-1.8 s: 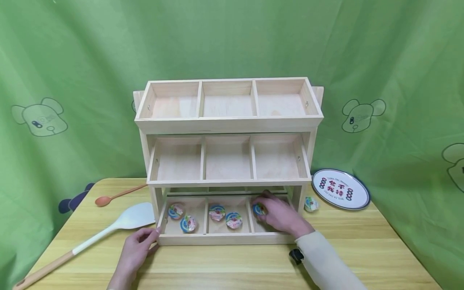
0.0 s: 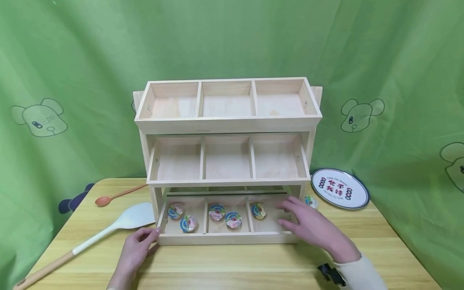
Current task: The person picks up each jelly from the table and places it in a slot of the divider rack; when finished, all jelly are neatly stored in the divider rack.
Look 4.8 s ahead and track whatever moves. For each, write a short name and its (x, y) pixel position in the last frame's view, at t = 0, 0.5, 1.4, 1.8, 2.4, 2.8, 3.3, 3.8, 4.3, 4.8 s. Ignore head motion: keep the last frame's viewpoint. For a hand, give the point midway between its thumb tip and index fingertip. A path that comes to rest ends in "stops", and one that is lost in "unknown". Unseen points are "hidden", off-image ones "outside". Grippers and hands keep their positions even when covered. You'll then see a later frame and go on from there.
jelly cup with colorful lid: (310, 202) (310, 202) (310, 202) (310, 204) (311, 204) (316, 209) (320, 218) (319, 221) (312, 221) (292, 219)
right hand: (287, 212) (309, 215) (317, 207) (317, 203) (318, 201) (321, 207) (324, 215) (324, 219) (317, 220) (298, 216)

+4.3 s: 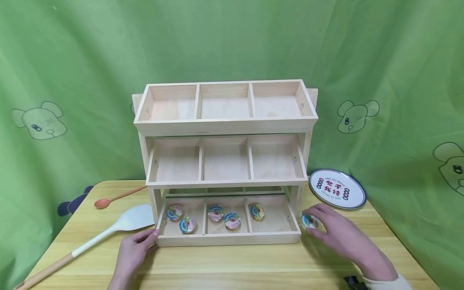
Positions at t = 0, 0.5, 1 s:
jelly cup with colorful lid: (310, 221) (290, 219) (279, 217)
right hand: (314, 220) (296, 216) (285, 216)

